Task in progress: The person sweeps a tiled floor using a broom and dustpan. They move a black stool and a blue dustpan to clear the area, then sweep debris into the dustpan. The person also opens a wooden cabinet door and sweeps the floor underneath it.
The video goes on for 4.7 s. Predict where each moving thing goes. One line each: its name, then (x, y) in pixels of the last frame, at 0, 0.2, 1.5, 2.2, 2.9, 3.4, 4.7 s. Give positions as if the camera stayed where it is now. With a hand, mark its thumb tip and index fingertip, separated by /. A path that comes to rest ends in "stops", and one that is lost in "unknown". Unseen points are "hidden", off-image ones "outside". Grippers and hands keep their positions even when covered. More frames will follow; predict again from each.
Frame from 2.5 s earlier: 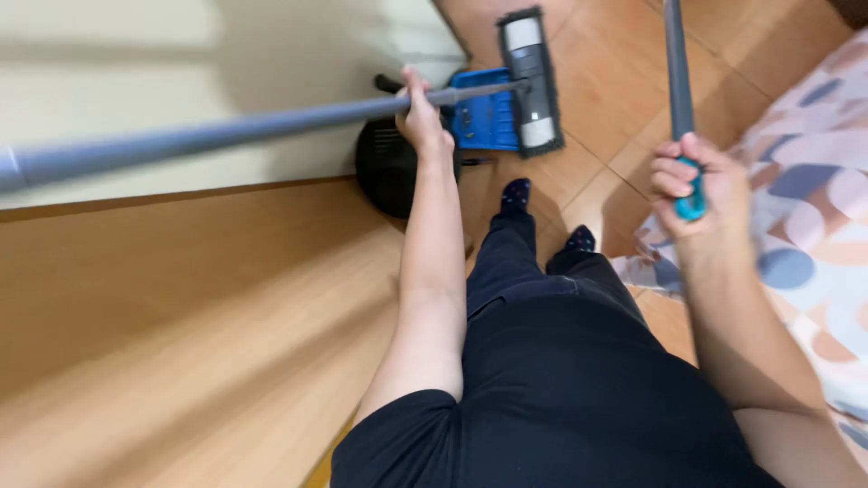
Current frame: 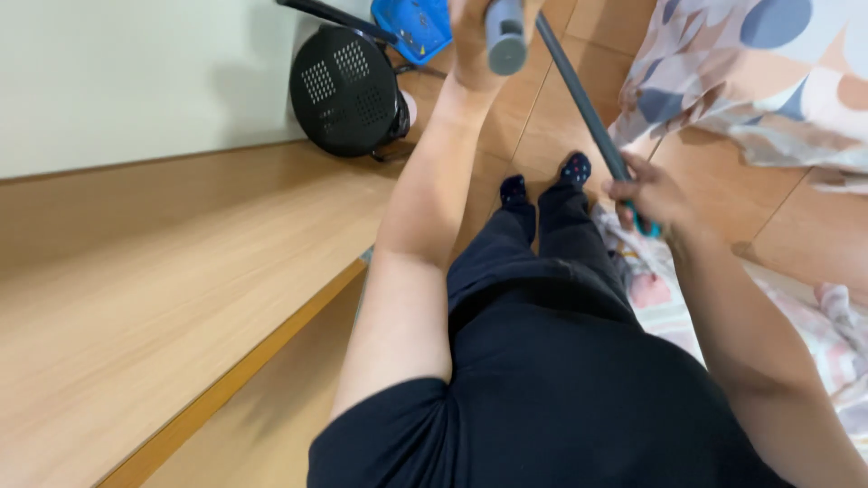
gray flat mop: hidden (475, 13) outside outside outside outside outside
gray and teal broom: (563, 65) (612, 27) outside outside outside outside outside
right hand: (609, 192)/(609, 163) (674, 221)/(676, 176) outside outside outside outside outside

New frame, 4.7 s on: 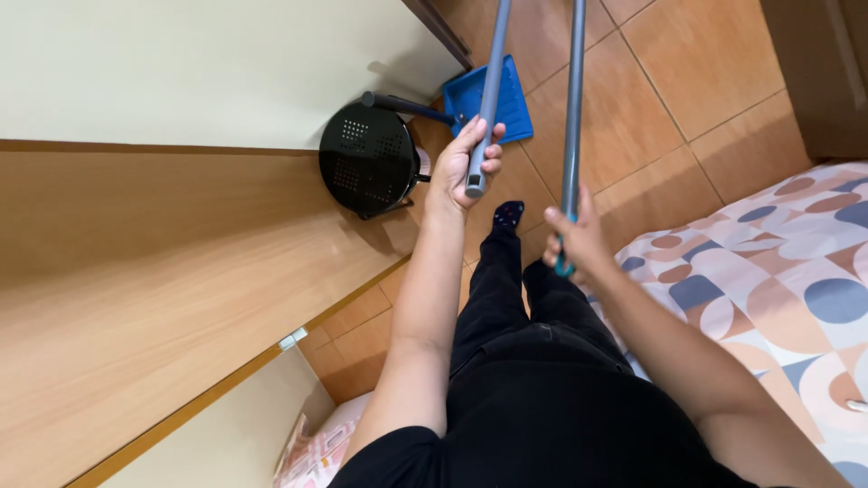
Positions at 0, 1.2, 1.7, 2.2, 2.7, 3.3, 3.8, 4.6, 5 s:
gray flat mop: (499, 34) (624, 89) (611, 85) (612, 113) (554, 102) (502, 44) outside outside outside
gray and teal broom: (576, 75) (821, 211) (837, 200) (744, 73) stops
blue long-handled dustpan: (486, 103) (486, 103) (486, 103) (486, 103) (486, 103) (464, 86) (517, 21) outside outside
left hand: (479, 122)/(486, 118) (647, 169)/(648, 174) (635, 194)/(637, 198) (618, 211)/(625, 215) (515, 155)/(505, 150) (379, 77)/(376, 81) (433, 46)/(437, 48) outside outside
right hand: (549, 213)/(578, 181) (853, 287)/outside (863, 266)/outside (623, 220)/(620, 213) (564, 261)/(565, 254) (487, 118)/(498, 115) (589, 60)/(584, 55) (686, 3)/outside (656, 66)/(648, 49)

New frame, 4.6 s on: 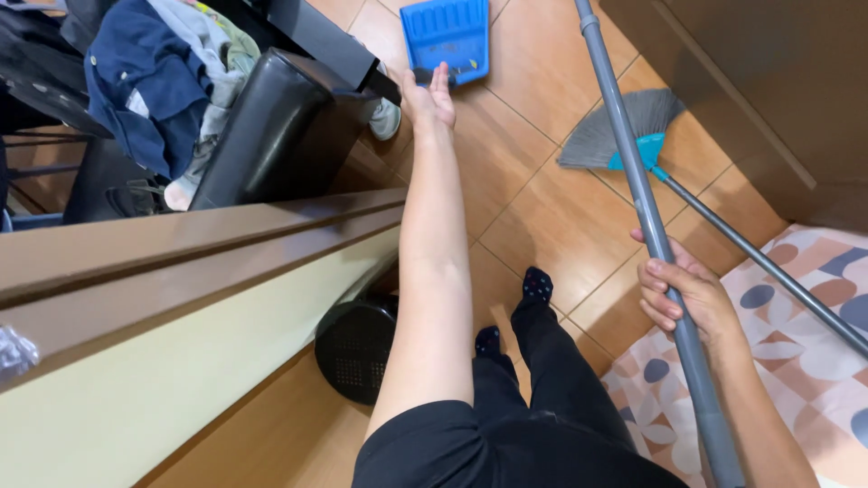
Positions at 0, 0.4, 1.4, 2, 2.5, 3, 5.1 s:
gray flat mop: (605, 81) (595, 149) (597, 457) outside (526, 487) outside outside
blue long-handled dustpan: (446, 38) (432, 65) stops
left hand: (408, 72)/(416, 70) (556, 193)/(545, 153) outside outside (598, 487)/(581, 468) outside outside
right hand: (655, 261)/(635, 235) (650, 336)/(633, 304) outside outside outside outside outside

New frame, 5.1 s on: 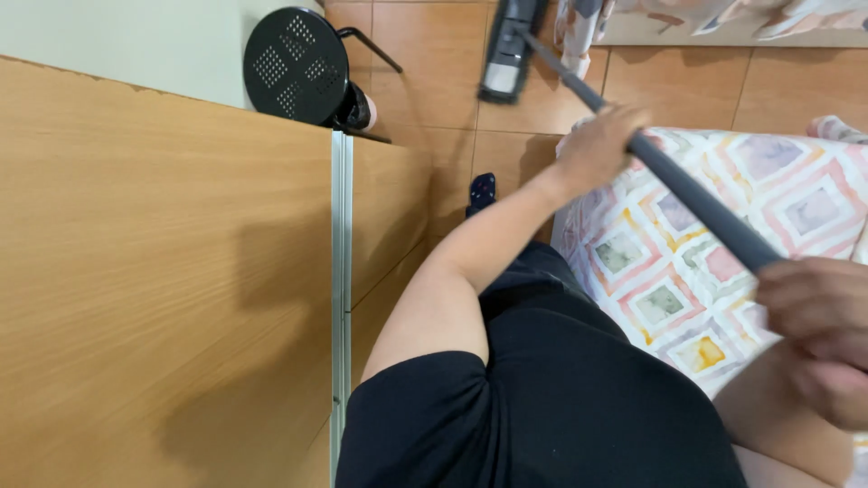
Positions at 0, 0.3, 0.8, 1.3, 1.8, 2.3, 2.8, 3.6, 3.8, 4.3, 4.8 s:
gray flat mop: (590, 98) (543, 54) outside outside outside outside outside outside outside outside outside
left hand: (656, 140)/(638, 130) (591, 99)/(572, 91) outside outside outside outside outside outside outside outside outside
right hand: (767, 368)/(786, 355) (694, 241)/(692, 242) outside outside outside outside outside outside outside outside outside

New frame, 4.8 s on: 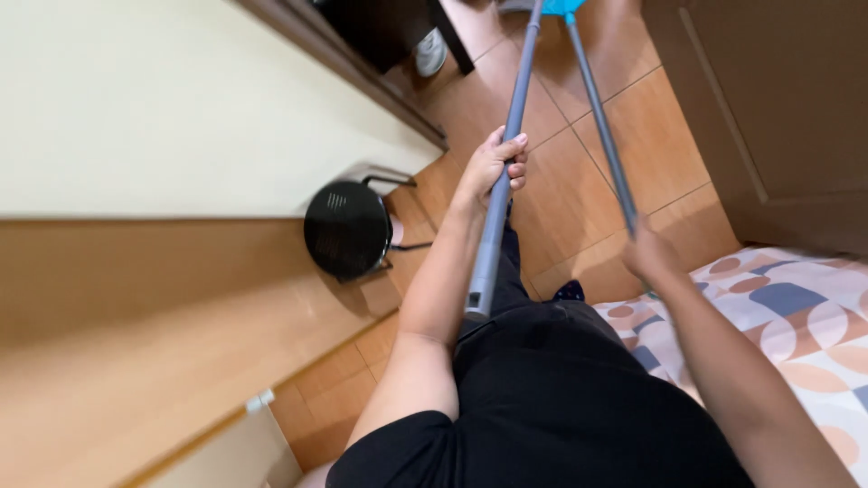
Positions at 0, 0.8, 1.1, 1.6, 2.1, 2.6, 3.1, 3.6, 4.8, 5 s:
gray flat mop: (521, 92) outside (504, 43) stops
gray and teal broom: (599, 119) (570, 85) (574, 84) (572, 68) outside outside (547, 24) (590, 194) (512, 119) (472, 105)
left hand: (523, 135)/(516, 137) outside outside outside (499, 59)/(503, 69) (494, 30)/(506, 41) (535, 20)/(545, 58) (578, 253)/(564, 259) (502, 179)/(493, 184) (481, 186)/(477, 181)
right hand: (628, 243)/(635, 221) (550, 175)/(554, 181) (554, 171)/(559, 178) (539, 166)/(553, 159) (543, 29)/(548, 35) (499, 27)/(503, 33) (517, 54)/(518, 60) (528, 259)/(536, 251) (430, 210)/(456, 194) (440, 231)/(444, 235)

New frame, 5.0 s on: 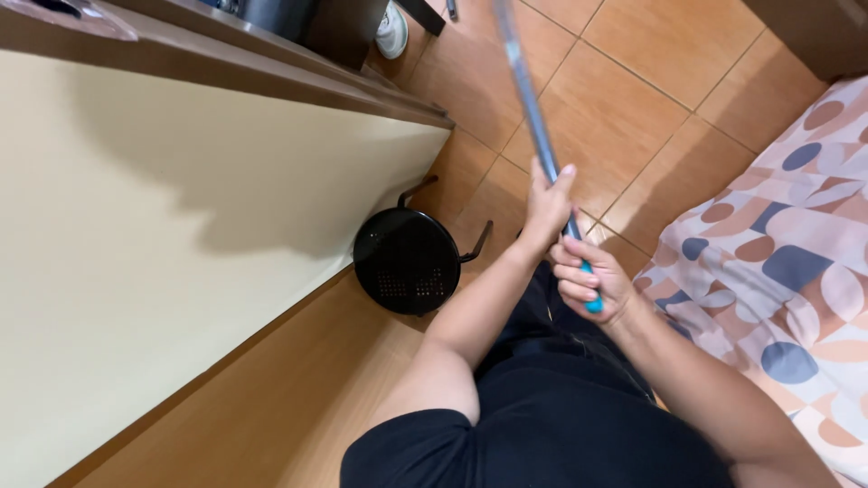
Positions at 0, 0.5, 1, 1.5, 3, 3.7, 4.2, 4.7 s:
gray and teal broom: (522, 75) (515, 38) (551, 25) outside outside outside outside outside
left hand: (574, 164)/(560, 158) (565, 127)/(553, 119) (593, 59)/(602, 71) (590, 30)/(594, 47) outside outside outside outside
right hand: (571, 240)/(578, 244) (558, 195)/(558, 181) (609, 90)/(613, 97) (620, 43)/(627, 34) (687, 24)/outside outside outside outside

